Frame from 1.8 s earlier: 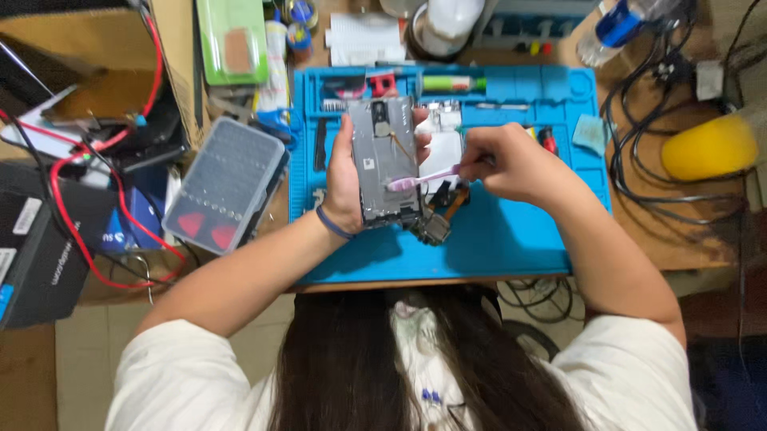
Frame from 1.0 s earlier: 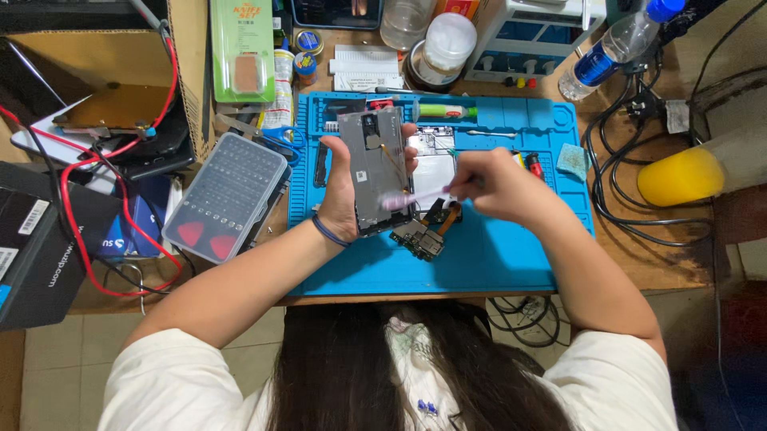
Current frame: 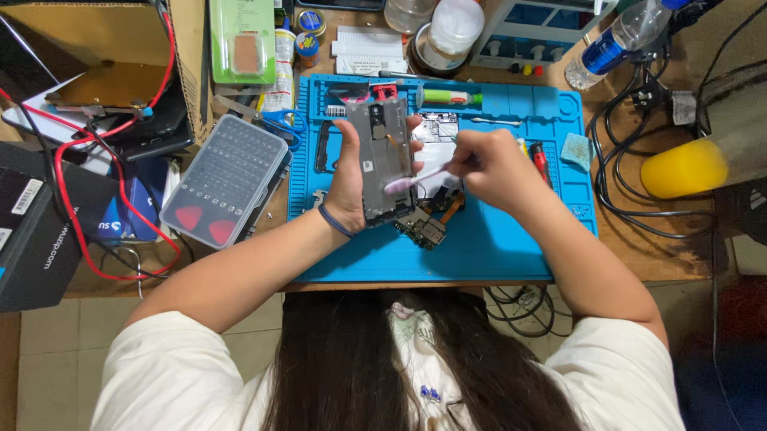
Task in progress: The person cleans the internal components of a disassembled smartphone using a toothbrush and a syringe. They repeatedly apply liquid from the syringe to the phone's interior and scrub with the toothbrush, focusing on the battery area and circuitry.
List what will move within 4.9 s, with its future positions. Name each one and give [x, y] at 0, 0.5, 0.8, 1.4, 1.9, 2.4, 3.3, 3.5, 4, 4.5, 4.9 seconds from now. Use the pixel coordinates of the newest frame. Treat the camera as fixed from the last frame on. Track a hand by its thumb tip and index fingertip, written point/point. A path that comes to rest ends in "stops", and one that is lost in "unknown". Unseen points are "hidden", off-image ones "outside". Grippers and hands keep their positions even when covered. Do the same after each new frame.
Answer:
pink and purple toothbrush: [442, 171] [440, 171] [437, 172] [435, 176] [426, 187] [428, 174] [431, 180] [428, 179] [433, 180] [435, 177] [437, 174]
left hand: [331, 123]/[413, 121] [324, 119]/[409, 117] [325, 120]/[408, 117] [337, 126]/[416, 124] [335, 118]/[422, 120] [338, 118]/[418, 120] [348, 126]/[429, 133] [346, 126]/[428, 131] [344, 128]/[424, 130] [343, 126]/[414, 120] [344, 125]/[413, 118]
right hand: [454, 172]/[457, 169] [444, 163]/[466, 165] [445, 170]/[462, 168] [438, 175]/[456, 171] [427, 184]/[441, 182] [430, 176]/[452, 171] [441, 180]/[457, 177] [434, 180]/[456, 175] [439, 179]/[459, 174] [437, 178]/[461, 173] [440, 173]/[465, 169]

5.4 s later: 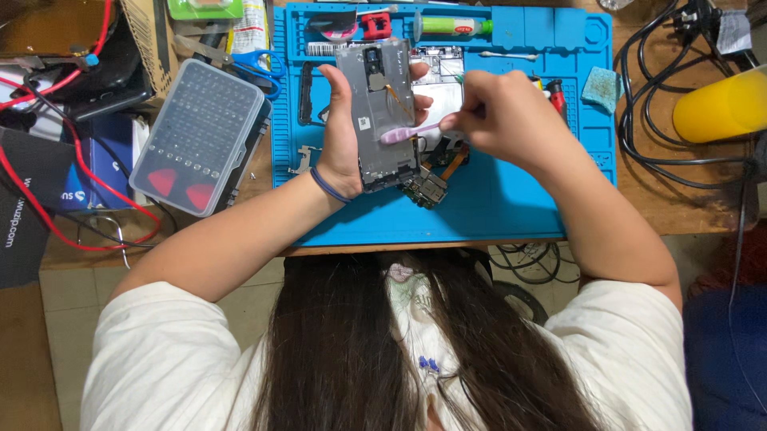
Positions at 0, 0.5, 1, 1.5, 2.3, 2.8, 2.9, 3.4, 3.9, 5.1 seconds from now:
gray smartphone back cover: [378, 115] [382, 118] [392, 122] [393, 123] [387, 119] [387, 118] [382, 115] [388, 121] [388, 121] [384, 116]
pink and purple toothbrush: [439, 126] [436, 127] [433, 143] [431, 139] [434, 131] [434, 137] [439, 128] [438, 119] [429, 135] [441, 120]
left hand: [325, 69]/[413, 63] [327, 72]/[424, 73] [343, 77]/[437, 82] [346, 77]/[437, 83] [336, 74]/[423, 72] [339, 76]/[422, 69] [334, 74]/[423, 72] [344, 76]/[425, 71] [339, 75]/[421, 70] [332, 73]/[416, 61]
right hand: [442, 125]/[474, 119] [443, 127]/[471, 119] [442, 142]/[466, 134] [446, 134]/[464, 131] [448, 126]/[466, 123] [443, 134]/[465, 125] [445, 123]/[474, 114] [443, 120]/[473, 111] [440, 131]/[463, 128] [441, 121]/[479, 113]

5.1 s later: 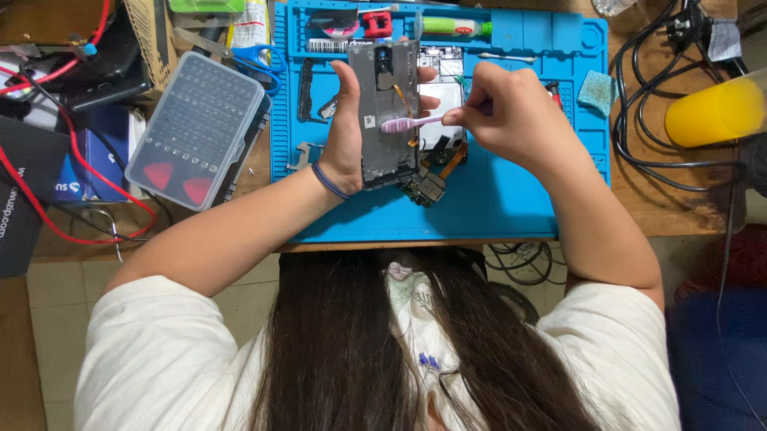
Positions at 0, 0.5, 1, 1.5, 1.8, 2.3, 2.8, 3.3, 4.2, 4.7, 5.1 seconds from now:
pink and purple toothbrush: [442, 119] [485, 45] [441, 99] [441, 111] [455, 127] stops
clear syringe with green needle hub: hidden [492, 104] [492, 104] [492, 104] [492, 104] [496, 108] [502, 100] [477, 144] [436, 163] stops
left hand: [336, 69]/[419, 60] [321, 52]/[407, 44] [322, 56]/[403, 47] [323, 56]/[402, 45] [323, 53]/[406, 50] [321, 53]/[404, 47] [319, 53]/[402, 46] [320, 53]/[404, 44] [330, 57]/[418, 61] stops
right hand: [441, 121]/[479, 113] [493, 64]/[503, 43] [445, 117]/[451, 92] [437, 115]/[443, 102] [490, 79]/[502, 68] [522, 144]/[483, 102] [527, 139]/[504, 125] [510, 176]/[492, 170] [473, 199]/[447, 189] stops

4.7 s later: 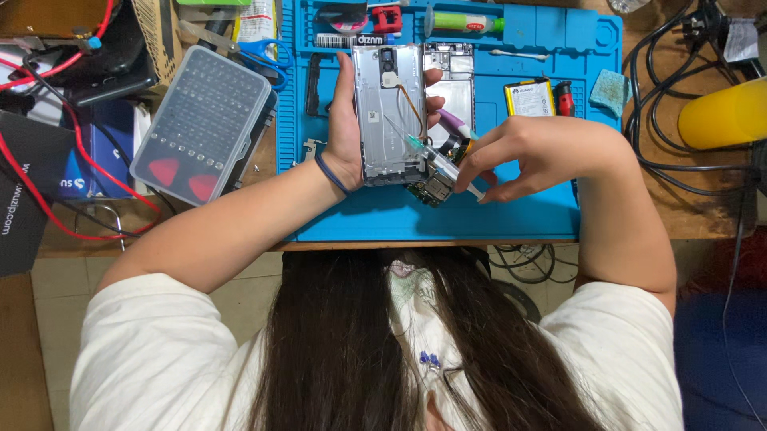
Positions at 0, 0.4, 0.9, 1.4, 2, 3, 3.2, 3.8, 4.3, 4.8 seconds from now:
clear syringe with green needle hub: [445, 166] [444, 168] [443, 167] [441, 166] [445, 180] [461, 185] [462, 185] [530, 105] [538, 98] [522, 78]
right hand: [486, 204]/[458, 193] [485, 207]/[456, 196] [484, 209]/[456, 196] [481, 206]/[455, 194] [482, 216]/[454, 208] [496, 220]/[470, 213] [497, 222]/[471, 213] [541, 135]/[520, 132] [532, 123]/[509, 119] [531, 116]/[505, 109]

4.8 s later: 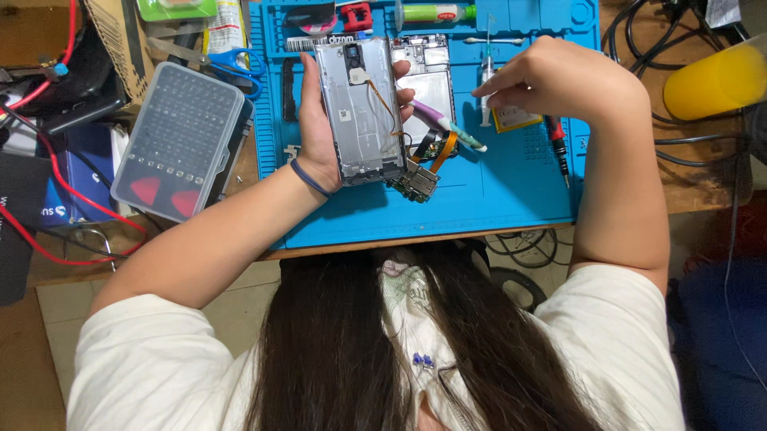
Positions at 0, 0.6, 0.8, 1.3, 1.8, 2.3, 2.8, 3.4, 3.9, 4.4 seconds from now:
pink and purple toothbrush: [449, 127] [442, 122] [441, 120] [456, 41] [406, 114] [417, 94] [417, 115] [428, 109] [416, 109] [414, 96]
left hand: [305, 59]/[392, 49] [305, 60]/[393, 53] [305, 62]/[392, 52] [297, 60]/[393, 58] [293, 60]/[380, 44] [290, 58]/[375, 37] [298, 59]/[383, 46] [305, 62]/[389, 54] [302, 61]/[381, 49] [304, 55]/[387, 46]
right hand: [508, 102]/[481, 97] [438, 120]/[438, 103] [427, 123]/[429, 102] [469, 74]/[486, 58] [434, 125]/[404, 110] [446, 99]/[428, 102] [457, 113]/[422, 118] [471, 103]/[444, 112] [448, 107]/[421, 114] [452, 100]/[432, 113]

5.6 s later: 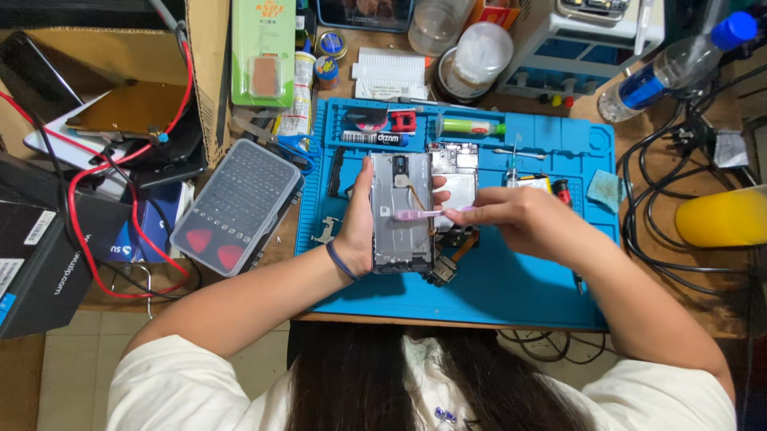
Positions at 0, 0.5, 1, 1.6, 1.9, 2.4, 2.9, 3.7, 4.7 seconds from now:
gray smartphone back cover: [401, 212] [399, 206] [406, 211] [406, 218] [407, 219] [400, 210] [410, 227] [403, 217] [397, 207]
pink and purple toothbrush: [451, 213] [440, 219] [441, 230] [441, 225] [443, 226] [450, 216] [451, 233] [439, 236] [445, 233]
left hand: [371, 153]/[429, 167] [362, 150]/[423, 159] [365, 154]/[436, 169] [378, 162]/[428, 166] [381, 164]/[414, 168] [362, 157]/[426, 165] [377, 167]/[441, 180] [360, 164]/[432, 179] [356, 166]/[429, 169]
right hand: [500, 211]/[453, 221] [484, 222]/[445, 230] [481, 231]/[443, 238] [482, 230]/[443, 237] [480, 229]/[444, 236] [495, 217]/[454, 222] [492, 232]/[458, 241] [479, 234]/[442, 244] [492, 224]/[444, 234]

